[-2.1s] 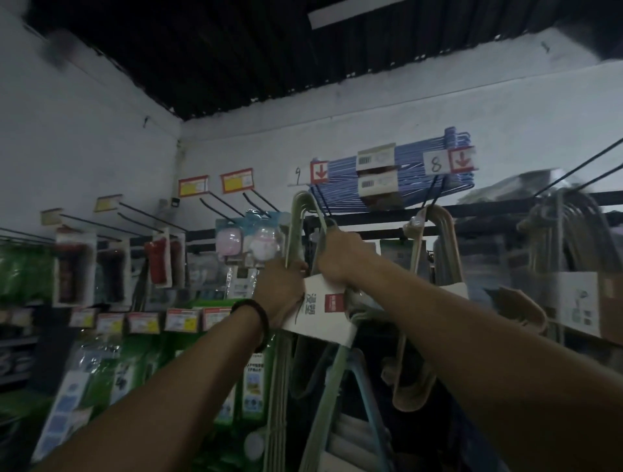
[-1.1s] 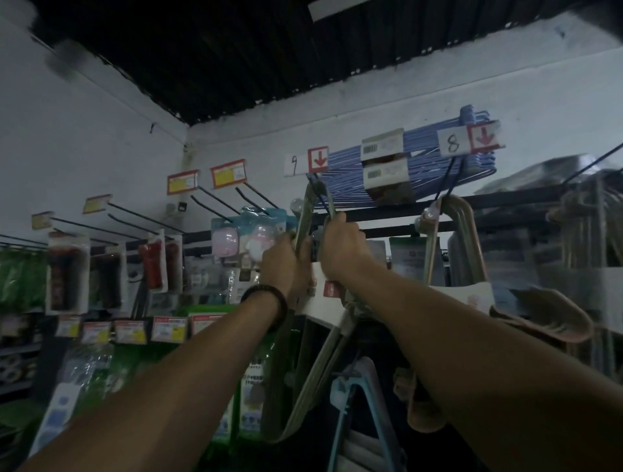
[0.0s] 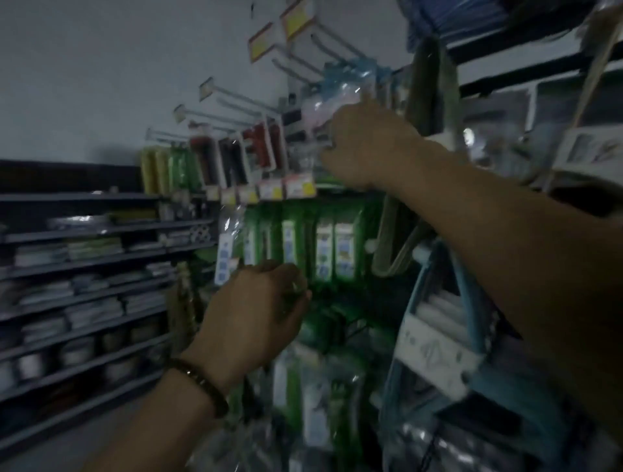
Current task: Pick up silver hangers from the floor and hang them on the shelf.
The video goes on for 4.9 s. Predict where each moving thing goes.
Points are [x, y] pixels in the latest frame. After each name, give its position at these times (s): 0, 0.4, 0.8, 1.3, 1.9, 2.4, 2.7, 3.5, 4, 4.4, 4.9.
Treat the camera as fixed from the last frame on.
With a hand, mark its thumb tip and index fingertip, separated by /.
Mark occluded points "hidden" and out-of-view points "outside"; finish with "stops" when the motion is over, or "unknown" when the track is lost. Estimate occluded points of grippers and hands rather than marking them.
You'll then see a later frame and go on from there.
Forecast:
left hand: [310, 290]/[309, 289] outside unknown
right hand: [322, 150]/[343, 150] outside outside outside outside outside outside outside outside outside outside

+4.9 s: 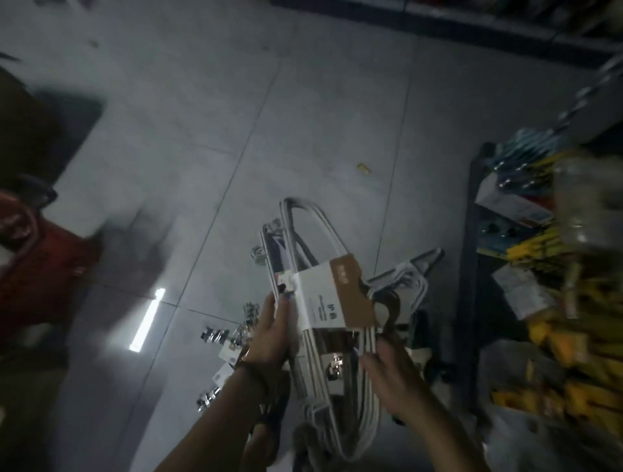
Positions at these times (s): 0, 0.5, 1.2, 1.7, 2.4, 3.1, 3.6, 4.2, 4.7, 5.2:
silver hanger bundle with brown label: [290, 311] [414, 313] hidden hidden hidden hidden hidden hidden hidden hidden
silver hanger bundle with brown label: [331, 297] [449, 251] hidden hidden hidden hidden hidden hidden hidden hidden
left hand: [289, 298]/[295, 296] [434, 261]/[392, 225] unknown
right hand: [365, 351]/[361, 339] [583, 447]/[562, 452] unknown

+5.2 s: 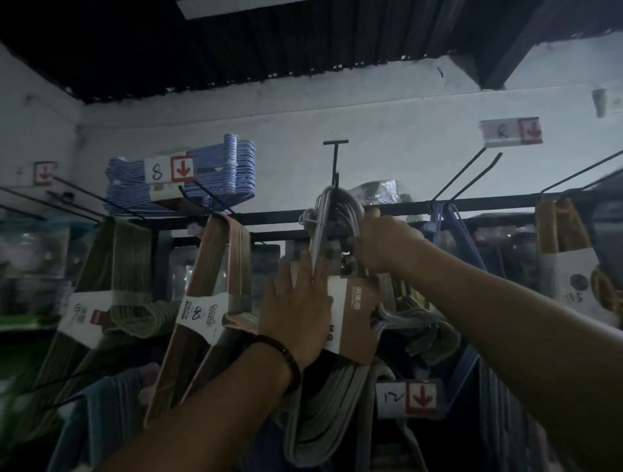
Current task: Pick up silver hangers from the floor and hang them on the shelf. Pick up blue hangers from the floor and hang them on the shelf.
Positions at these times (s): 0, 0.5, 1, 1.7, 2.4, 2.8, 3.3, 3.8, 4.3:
silver hanger bundle with brown label: [341, 321] [298, 350] hidden hidden hidden hidden hidden hidden hidden
left hand: [327, 296]/[320, 253] outside unknown
right hand: [355, 243]/[374, 219] [87, 450]/[114, 414] unknown

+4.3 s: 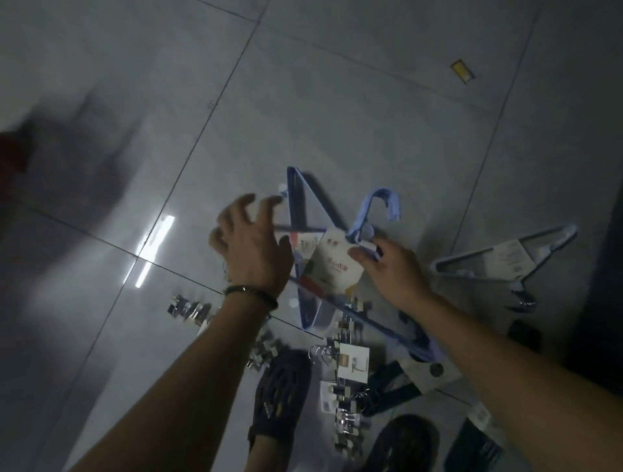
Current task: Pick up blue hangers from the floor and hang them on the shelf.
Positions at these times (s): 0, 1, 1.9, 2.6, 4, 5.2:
blue hanger bundle: [336, 265] [319, 248] hidden hidden hidden hidden
left hand: [286, 237]/[277, 203] [310, 223]/[309, 238] unknown
right hand: [352, 250]/[357, 254] [310, 220]/[327, 235] unknown

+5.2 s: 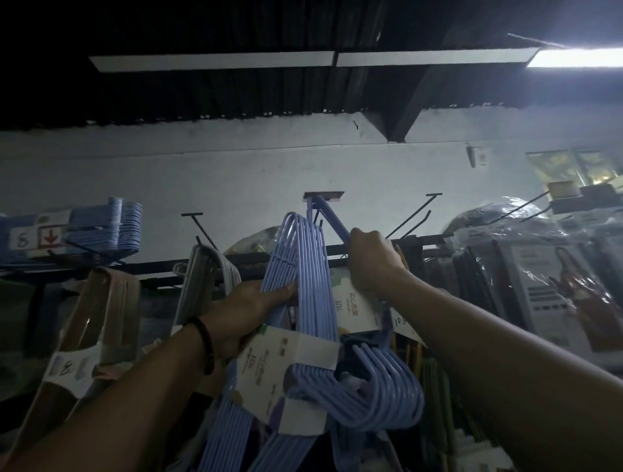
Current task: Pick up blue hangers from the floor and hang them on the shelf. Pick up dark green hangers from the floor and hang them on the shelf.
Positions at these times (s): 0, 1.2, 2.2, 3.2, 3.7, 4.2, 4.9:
blue hanger bundle: [355, 304] [326, 326] [325, 383] [325, 383] [325, 383] hidden hidden
blue hanger bundle: [284, 378] [292, 382] [333, 331] [330, 336] [326, 338] hidden hidden
left hand: [296, 285]/[299, 294] [289, 307]/[291, 326] [311, 290]/[312, 287] [315, 332]/[313, 301] [304, 349]/[304, 308] unknown
right hand: [359, 255]/[359, 245] [321, 252]/[334, 273] [338, 271]/[340, 265] [336, 282]/[337, 271] [325, 285]/[335, 266] outside unknown

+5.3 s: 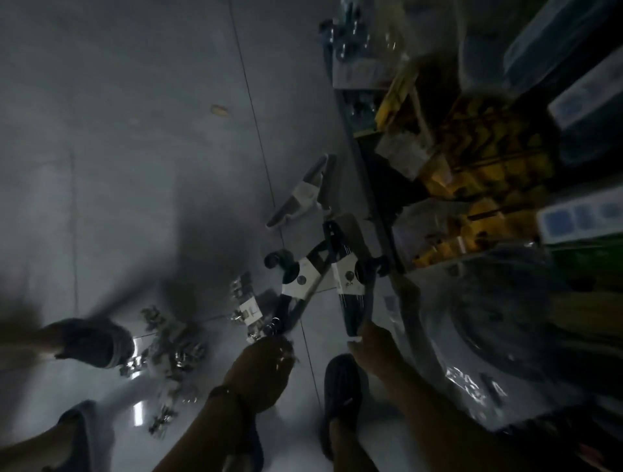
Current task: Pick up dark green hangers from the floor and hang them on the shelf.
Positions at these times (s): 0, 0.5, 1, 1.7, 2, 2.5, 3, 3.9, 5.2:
dark green hanger bundle: [349, 275] [344, 271] [311, 268] [235, 313] [236, 326] [243, 324] [238, 319] hidden hidden
dark green hanger bundle: [302, 278] [302, 278] [302, 278] [295, 283] [319, 302] [309, 270] [284, 309] hidden hidden
left hand: [290, 352]/[293, 346] [303, 300]/[304, 294] [313, 274]/[308, 274] [230, 304]/[231, 306] [232, 316]/[233, 317] [237, 317]/[235, 315] [238, 271]/[244, 276] unknown
right hand: [347, 343]/[357, 334] [330, 287]/[363, 272] [300, 283]/[326, 266] [292, 293]/[289, 260] [311, 312]/[318, 286] [307, 263]/[316, 269] [281, 288]/[305, 324] unknown

